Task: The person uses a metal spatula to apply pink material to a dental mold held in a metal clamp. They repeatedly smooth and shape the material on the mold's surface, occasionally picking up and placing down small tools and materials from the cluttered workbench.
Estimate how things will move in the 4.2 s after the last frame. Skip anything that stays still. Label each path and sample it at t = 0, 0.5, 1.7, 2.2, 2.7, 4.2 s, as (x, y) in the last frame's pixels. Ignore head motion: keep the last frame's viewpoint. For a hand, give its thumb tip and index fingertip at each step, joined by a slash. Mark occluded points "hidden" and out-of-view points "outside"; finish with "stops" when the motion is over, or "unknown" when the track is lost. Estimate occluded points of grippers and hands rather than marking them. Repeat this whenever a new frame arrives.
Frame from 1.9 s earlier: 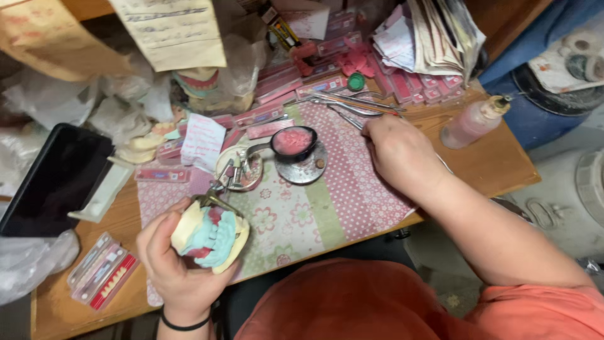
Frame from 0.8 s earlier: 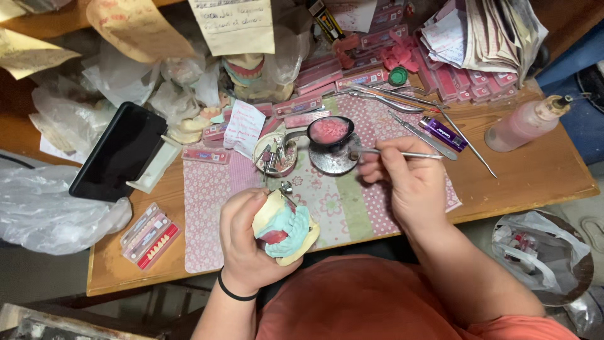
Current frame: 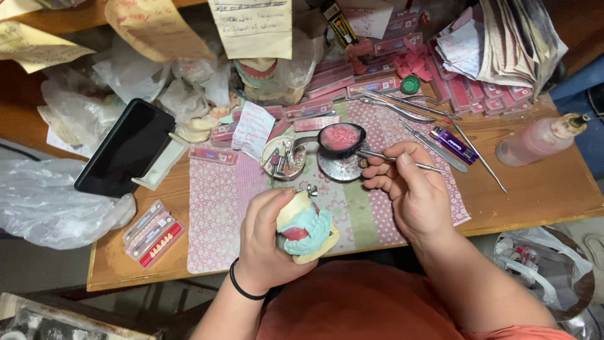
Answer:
dental mold in metal clamp: (306, 226) (308, 223) (304, 222) (303, 218) (301, 215) (301, 203)
left hand: (323, 238)/(289, 193) (319, 235)/(295, 189) (322, 246)/(303, 193) (312, 247)/(291, 188) (308, 239)/(286, 183) (312, 226)/(291, 169)

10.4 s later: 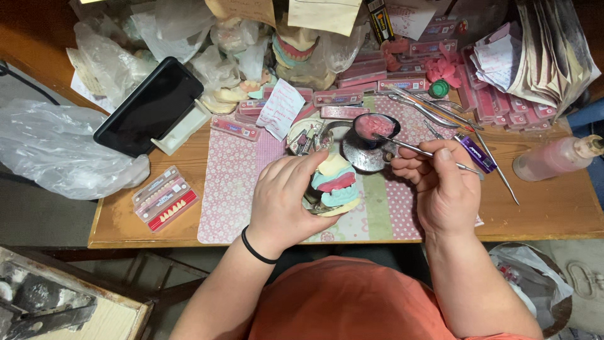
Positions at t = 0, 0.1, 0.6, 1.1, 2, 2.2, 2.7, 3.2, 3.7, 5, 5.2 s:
dental mold in metal clamp: (335, 183) (334, 184) (336, 188) (342, 198) (337, 192) (335, 190) (336, 195) (336, 197) (334, 194) (341, 198) (341, 199)
metal spatula: (427, 153) (427, 153) (433, 156) (413, 185) (434, 148) (431, 150) (431, 152) (422, 194) (442, 198) (411, 191) (422, 198)
left hand: (341, 209)/(326, 151) (342, 208)/(326, 151) (346, 211)/(326, 154) (349, 228)/(336, 164) (345, 222)/(327, 162) (345, 219)/(323, 161) (345, 221)/(323, 164) (344, 226)/(324, 165) (344, 219)/(319, 164) (343, 234)/(342, 167) (340, 236)/(341, 168)
right hand: (443, 151)/(425, 146) (443, 152)/(425, 146) (450, 153)/(431, 150) (418, 179)/(407, 179) (445, 141)/(427, 141) (443, 141)/(425, 141) (441, 146)/(424, 147) (429, 193)/(414, 192) (444, 191)/(430, 192) (415, 187)/(400, 186) (427, 196)/(412, 193)

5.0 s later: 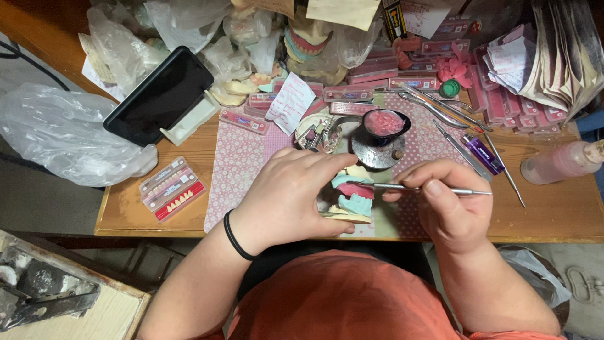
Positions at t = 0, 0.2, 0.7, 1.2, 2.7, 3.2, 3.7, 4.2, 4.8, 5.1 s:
dental mold in metal clamp: (351, 193) (351, 194) (347, 190) (339, 195) (331, 199) (336, 193) (338, 188) (340, 191) (339, 194) (340, 197)
metal spatula: (422, 188) (433, 195) (450, 149) (451, 152) (451, 150) (443, 152) stops
left hand: (352, 229)/(353, 161) (349, 230)/(352, 163) (345, 227)/(351, 150) (333, 228)/(339, 162) (338, 232)/(324, 167) (339, 225)/(331, 160) (336, 219)/(332, 156) (333, 230)/(330, 161) (330, 229)/(328, 165) (334, 233)/(329, 166)
right hand: (427, 184)/(411, 183) (439, 193)/(423, 190) (466, 139)/(443, 140) (465, 143)/(440, 142) (465, 141)/(443, 142) (448, 139)/(430, 142) (448, 140)/(428, 143) (455, 142)/(433, 143) (456, 142)/(441, 144) (454, 145)/(440, 149)

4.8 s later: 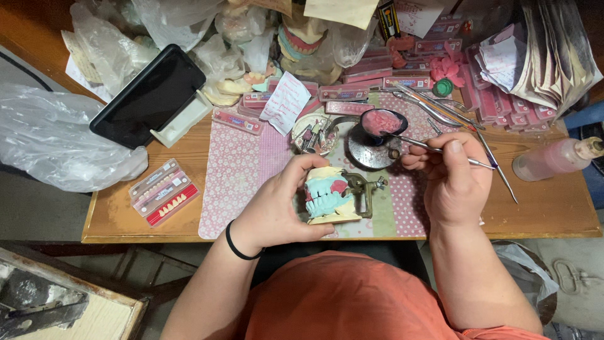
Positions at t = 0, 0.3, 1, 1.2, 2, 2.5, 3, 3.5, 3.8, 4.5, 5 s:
metal spatula: (439, 150) (439, 153) (398, 191) (404, 195) (446, 146) (441, 151) (411, 172) (398, 188) (399, 192) (445, 150) (435, 153)
right hand: (451, 141)/(436, 144) (449, 145)/(435, 148) (408, 189)/(391, 186) (407, 194)/(393, 193) (464, 136)/(445, 139) (451, 140)/(436, 145) (428, 167)/(412, 167) (406, 189)/(391, 187) (406, 193)/(390, 190) (464, 143)/(448, 146) (447, 145)/(429, 145)

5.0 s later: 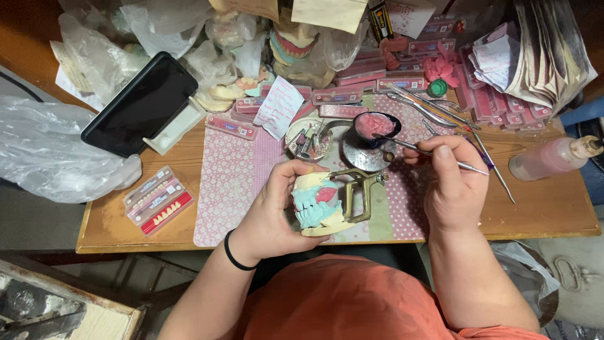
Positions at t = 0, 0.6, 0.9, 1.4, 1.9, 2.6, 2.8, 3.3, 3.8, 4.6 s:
dental mold in metal clamp: (326, 201) (323, 204) (324, 203) (324, 201) (323, 204) (297, 200) (292, 199) (286, 199) (273, 191) (267, 195)
metal spatula: (430, 154) (389, 200) (402, 203) (404, 208) (454, 155) (475, 162) (475, 159) (447, 164) (423, 164) (430, 172)
left hand: (328, 239)/(307, 172) (329, 239)/(310, 173) (331, 240)/(310, 173) (331, 235)/(307, 172) (328, 237)/(307, 171) (307, 224)/(288, 169) (307, 224)/(284, 169) (301, 220)/(278, 175) (288, 212)/(261, 165) (276, 233)/(234, 175)
right hand: (442, 146)/(424, 146) (393, 205)/(377, 200) (404, 205)/(389, 202) (406, 212)/(390, 208) (460, 150)/(450, 148) (474, 160)/(465, 152) (479, 159)/(467, 152) (441, 186)/(441, 163) (426, 171)/(419, 162) (421, 168)/(438, 187)

